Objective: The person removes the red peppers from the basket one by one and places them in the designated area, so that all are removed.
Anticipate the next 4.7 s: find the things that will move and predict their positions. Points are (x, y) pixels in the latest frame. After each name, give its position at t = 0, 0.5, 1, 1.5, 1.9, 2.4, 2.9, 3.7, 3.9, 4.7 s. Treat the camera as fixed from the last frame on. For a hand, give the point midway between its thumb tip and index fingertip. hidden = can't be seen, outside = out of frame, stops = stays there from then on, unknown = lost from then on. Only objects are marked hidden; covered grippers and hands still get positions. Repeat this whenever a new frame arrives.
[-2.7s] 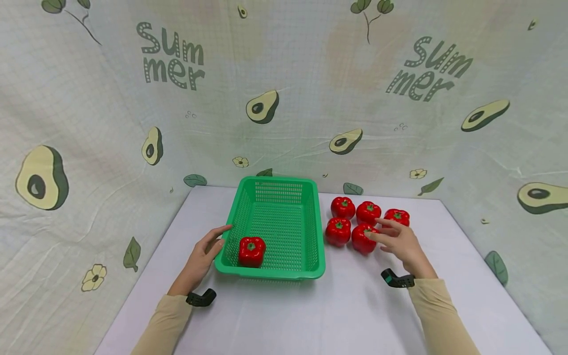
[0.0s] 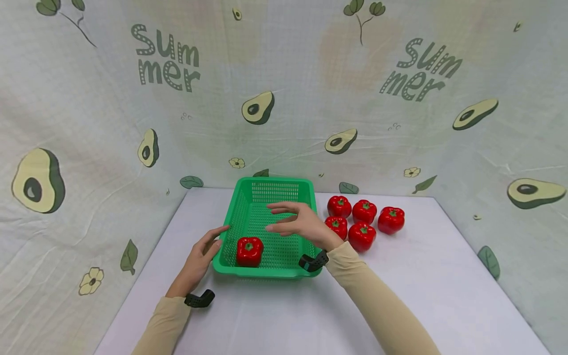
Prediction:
red bell pepper: (249, 251) (249, 251) (249, 251) (249, 251) (249, 252) (249, 252) (249, 251) (249, 250) (250, 247) (258, 237)
right hand: (270, 219) (258, 226) (249, 235) (245, 241) (244, 245) (245, 248) (244, 249) (245, 247) (246, 243) (255, 232)

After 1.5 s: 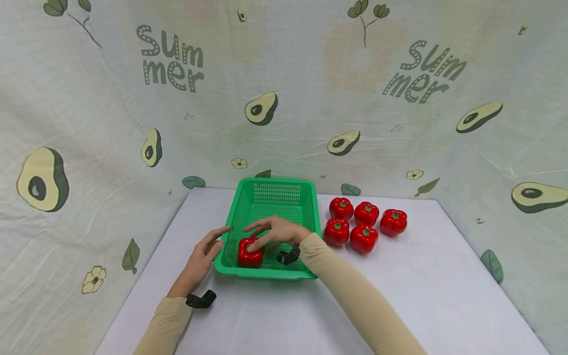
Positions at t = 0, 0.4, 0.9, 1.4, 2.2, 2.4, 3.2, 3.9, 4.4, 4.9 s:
red bell pepper: (251, 252) (251, 253) (251, 252) (251, 252) (251, 251) (252, 248) (260, 238) (289, 224) (320, 211) (347, 209)
right hand: (247, 241) (246, 245) (246, 248) (246, 249) (247, 247) (248, 244) (257, 233) (289, 218) (324, 203) (354, 200)

